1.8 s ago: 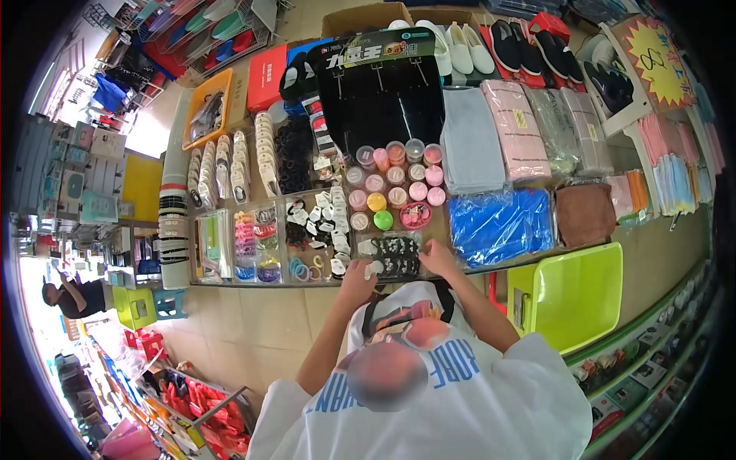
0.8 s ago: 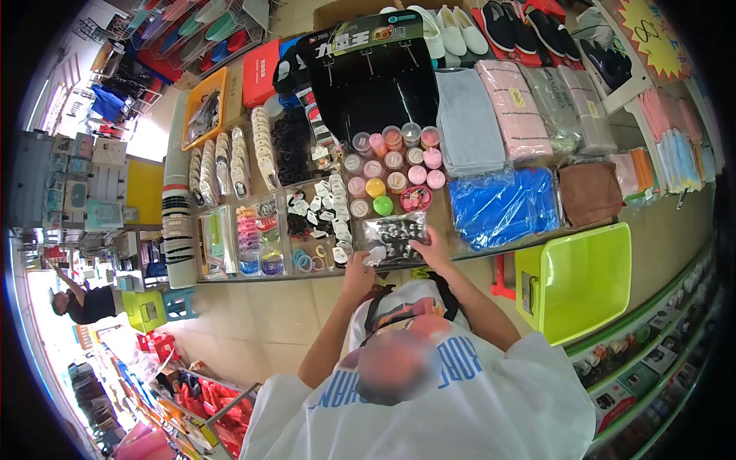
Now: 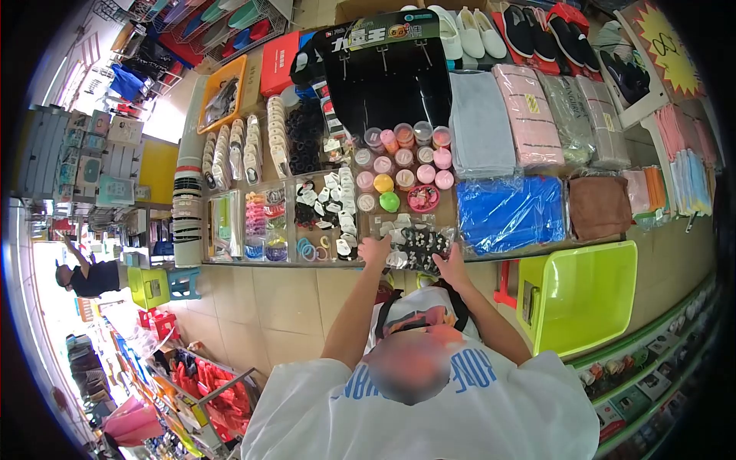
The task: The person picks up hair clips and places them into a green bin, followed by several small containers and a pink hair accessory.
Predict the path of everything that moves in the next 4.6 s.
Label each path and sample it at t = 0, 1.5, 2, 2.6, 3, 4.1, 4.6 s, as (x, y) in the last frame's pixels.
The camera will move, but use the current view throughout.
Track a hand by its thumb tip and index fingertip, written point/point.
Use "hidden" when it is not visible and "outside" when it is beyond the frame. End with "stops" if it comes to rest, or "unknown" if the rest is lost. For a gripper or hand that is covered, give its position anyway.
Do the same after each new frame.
packet of black and white hair clips: (414, 238) (409, 237) (415, 241) (372, 255) (490, 270) (538, 282) (533, 287)
packet of black floral hair clips: (412, 259) (412, 260) (412, 263) (438, 298) (546, 340) (554, 318) (540, 311)
left hand: (391, 237)/(365, 242) (387, 243)/(376, 244) (386, 243)/(388, 239) (350, 268)/(351, 262) (483, 268)/(481, 256) (546, 267)/(547, 258) (530, 284)/(542, 271)
right hand: (434, 255)/(444, 245) (433, 255)/(439, 250) (436, 261)/(441, 254) (462, 313)/(465, 303) (549, 364)/(553, 354) (554, 327)/(559, 327) (538, 320)/(543, 327)

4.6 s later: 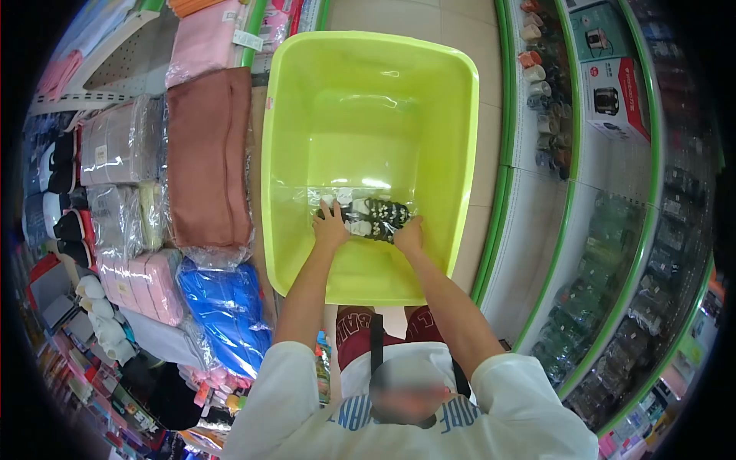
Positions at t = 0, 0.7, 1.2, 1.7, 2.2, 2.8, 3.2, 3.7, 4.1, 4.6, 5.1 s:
packet of black and white hair clips: (354, 215) (345, 214) (341, 224) stops
packet of black floral hair clips: (389, 219) (371, 212) (378, 216) stops
small clear container with cream label: (251, 406) (251, 406) (251, 406) (251, 406) (251, 406) (251, 406) (252, 406) (271, 425) (292, 424) (330, 272) hidden
small container with green lid: (245, 404) (245, 404) (245, 404) (245, 404) (245, 404) (245, 404) (244, 405) (265, 422) (318, 415) (400, 245) (353, 179)
left hand: (346, 230)/(333, 201) (352, 236)/(344, 221) (353, 348)/(351, 340) (358, 400)/(358, 395) (300, 419)/(305, 414) (257, 418)/(247, 420) (259, 409)/(243, 410) (274, 427)/(264, 426) (303, 430)/(283, 422) (347, 287)/(324, 263) (334, 188)/(324, 171)
right hand: (400, 228)/(416, 215) (371, 221)/(379, 199) (402, 285)/(400, 282) (373, 323)/(371, 321) (315, 388)/(315, 384) (252, 416)/(241, 405) (254, 408)/(236, 398) (272, 422)/(255, 410) (322, 420)/(318, 400) (385, 257)/(407, 228) (352, 193)/(355, 168)

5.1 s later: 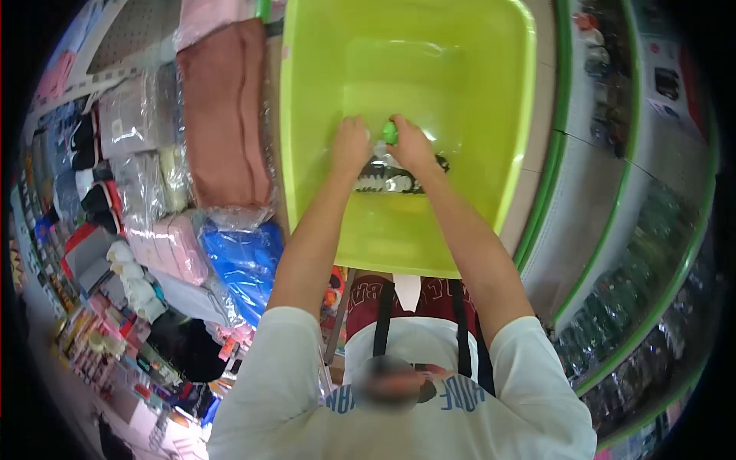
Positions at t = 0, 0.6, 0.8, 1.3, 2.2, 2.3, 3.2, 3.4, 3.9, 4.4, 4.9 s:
small container with green lid: (390, 132) (374, 133) (375, 133) (375, 134) hidden hidden (379, 132) stops
round pink hair accessory box: (264, 334) (264, 334) (264, 334) (264, 334) (264, 334) (264, 334) (265, 334) (265, 332) (276, 325) (304, 345) (313, 359)
small container with yellow lid: (257, 357) (257, 357) (257, 357) (257, 357) (257, 357) (257, 357) (257, 357) (257, 357) (257, 357) (258, 358) (297, 364)
left hand: (370, 141)/(359, 122) (353, 132)/(350, 121) (355, 136)/(348, 120) (369, 255)/(362, 242) (348, 349)/(347, 343) (343, 354)/(341, 348) (272, 375)/(267, 375) (260, 376)/(252, 379) (277, 343)/(278, 342) (293, 363)/(293, 356) (301, 378)/(299, 367)
right hand: (390, 147)/(393, 120) (376, 146)/(376, 120) (375, 149)/(377, 119) (378, 163)/(389, 127) (333, 147)/(334, 129) (333, 148)/(336, 123) (269, 352)/(258, 347) (265, 349)/(251, 342) (269, 347)/(261, 334) (265, 370)/(250, 364) (297, 381)/(287, 369)

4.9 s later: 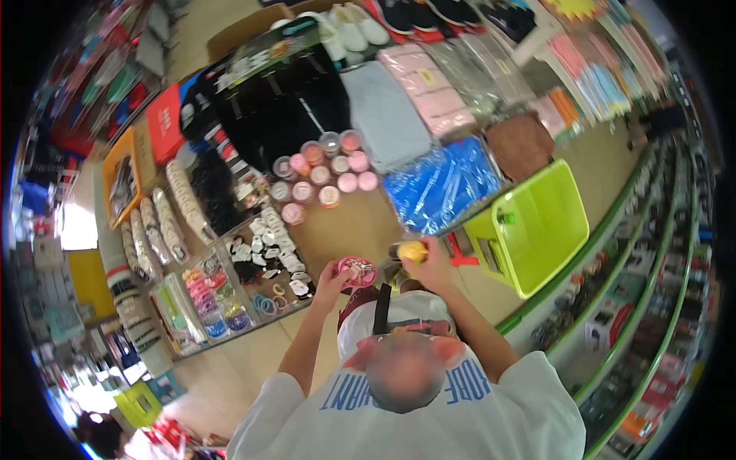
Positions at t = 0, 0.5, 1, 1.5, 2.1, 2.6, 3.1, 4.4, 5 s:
round pink hair accessory box: (355, 273) (483, 262) (527, 240) (514, 243) (514, 238) stops
small container with yellow lid: (412, 251) (528, 292) (555, 244) (537, 248) (519, 251) hidden hidden (521, 255) (521, 255)
small container with pink lid: (347, 182) hidden hidden hidden hidden hidden hidden (353, 185) (358, 202)
left hand: (349, 271)/(347, 263) (492, 262)/(490, 249) (535, 243)/(532, 231) (519, 242)/(519, 234) (514, 241)/(520, 231) (534, 257)/(532, 255) (500, 262)/(495, 260) (356, 196)/(346, 180) (369, 209)/(350, 198)
right hand: (405, 261)/(418, 242) (526, 293)/(534, 290) (556, 244)/(563, 243) (528, 254)/(532, 250) (518, 253)/(525, 251) (524, 251)/(526, 251) (530, 241)/(533, 239) (368, 195)/(368, 175) (370, 197)/(373, 181)

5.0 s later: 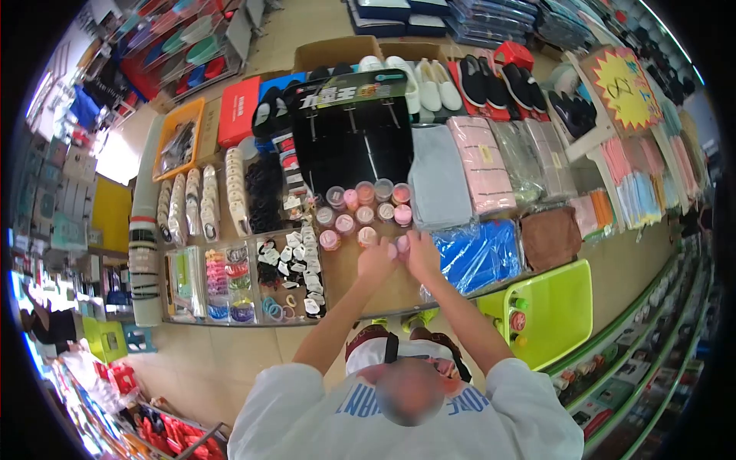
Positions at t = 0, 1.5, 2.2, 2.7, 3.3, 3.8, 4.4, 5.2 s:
small container with pink lid: (390, 250) (534, 291) (526, 289) stops
small container with pink lid: (404, 244) (536, 308) (529, 300) stops
small clear container with pink contents: (330, 239) (330, 239) (330, 239) (330, 239) (330, 239) (330, 239) (332, 242) (440, 313)
small clear container with colorful contents: (367, 236) (367, 236) (367, 236) (367, 236) (367, 236) (367, 236) (368, 237) (472, 330)
left hand: (400, 260)/(386, 245) (541, 296)/(546, 288) (530, 293)/(537, 285) (511, 328)/(506, 327) (394, 336)/(391, 338) (333, 243)/(320, 234) (337, 246)/(323, 233) (456, 328)/(451, 304)
right hand: (404, 250)/(411, 237) (536, 310)/(540, 309) (527, 308)/(535, 299) (525, 333)/(518, 338) (527, 310)/(524, 312) (380, 250)/(384, 238) (361, 244)/(372, 229) (477, 340)/(489, 327)

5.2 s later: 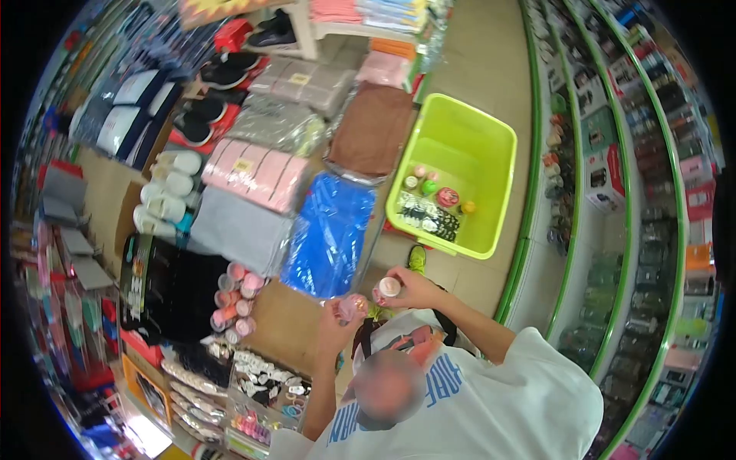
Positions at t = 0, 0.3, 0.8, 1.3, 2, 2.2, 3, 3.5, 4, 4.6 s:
small clear container with pink contents: (352, 307) (414, 253) (442, 183) (450, 186) (453, 178) stops
small clear container with colorful contents: (388, 289) (447, 255) (463, 184) (463, 186) (462, 189) stops
small clear container with gray top: (232, 336) (232, 336) (232, 336) (232, 336) (232, 336) (232, 336) (232, 336) (232, 336) (231, 333) (248, 339)
small clear container with pale pink top: (244, 327) (244, 327) (244, 327) (244, 327) (244, 327) (244, 327) (244, 327) (244, 327) (243, 327) (275, 349)
left hand: (362, 315)/(341, 302) (429, 256)/(418, 236) (463, 180)/(456, 165) (458, 179)/(457, 169) (461, 172)/(461, 165) (459, 187)/(459, 182) (350, 360)/(348, 358) (286, 365)/(282, 363) (239, 336)/(228, 334) (253, 344)/(237, 341)
right hand: (388, 305)/(389, 279) (458, 259)/(458, 243) (469, 177)/(477, 176) (466, 186)/(472, 185) (464, 179)/(470, 173) (463, 193)/(468, 185) (393, 277)/(392, 273) (323, 336)/(323, 332) (253, 335)/(239, 326) (278, 359)/(273, 346)

